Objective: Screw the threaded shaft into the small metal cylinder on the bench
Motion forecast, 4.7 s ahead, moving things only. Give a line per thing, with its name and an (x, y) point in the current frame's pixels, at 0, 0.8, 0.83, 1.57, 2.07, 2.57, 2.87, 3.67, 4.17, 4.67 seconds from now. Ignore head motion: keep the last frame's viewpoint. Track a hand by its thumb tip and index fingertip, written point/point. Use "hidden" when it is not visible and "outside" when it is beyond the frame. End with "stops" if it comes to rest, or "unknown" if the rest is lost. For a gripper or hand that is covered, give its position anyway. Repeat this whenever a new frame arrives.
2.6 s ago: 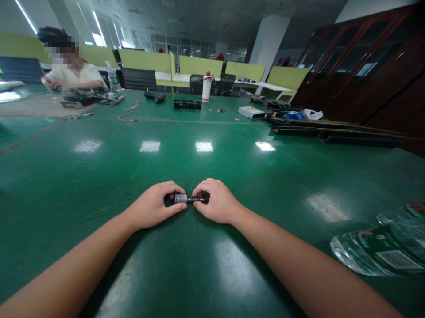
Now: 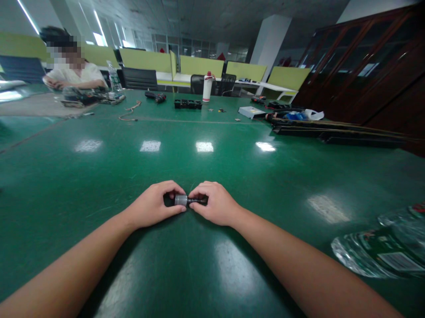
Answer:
right hand: (192, 205)/(189, 201) (192, 204)/(188, 201) (192, 204)/(188, 201) (192, 204)/(189, 200) (192, 204)/(189, 200) (192, 205)/(189, 201) (192, 205)/(189, 201) (192, 205)/(190, 201) (194, 204)/(192, 200) (201, 195)/(201, 193)

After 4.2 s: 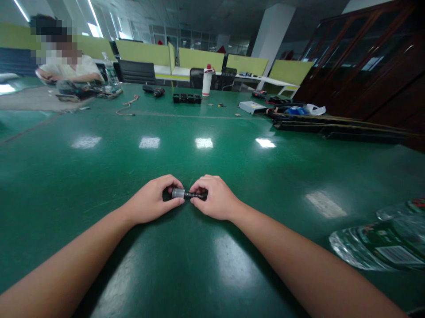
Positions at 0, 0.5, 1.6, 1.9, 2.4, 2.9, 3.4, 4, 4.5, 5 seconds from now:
right hand: (193, 200)/(191, 196) (200, 191)/(200, 188) (189, 199)/(188, 196) (192, 202)/(188, 197) (191, 202)/(189, 198) (195, 199)/(194, 196) (199, 193)/(197, 191) (197, 191)/(195, 189) (189, 198)/(187, 194) (189, 201)/(187, 196)

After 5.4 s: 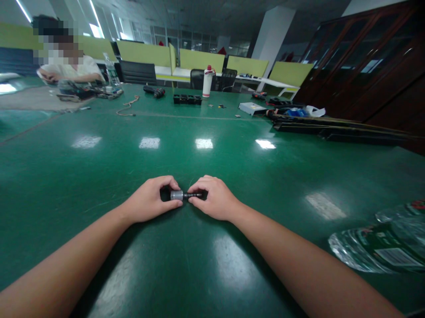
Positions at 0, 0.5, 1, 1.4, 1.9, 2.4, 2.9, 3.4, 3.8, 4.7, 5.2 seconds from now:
right hand: (191, 199)/(188, 196) (192, 200)/(191, 196) (197, 196)/(197, 194) (202, 192)/(201, 190) (195, 196)/(192, 192) (191, 201)/(187, 198) (191, 201)/(186, 197) (191, 201)/(186, 197) (191, 201)/(186, 197) stops

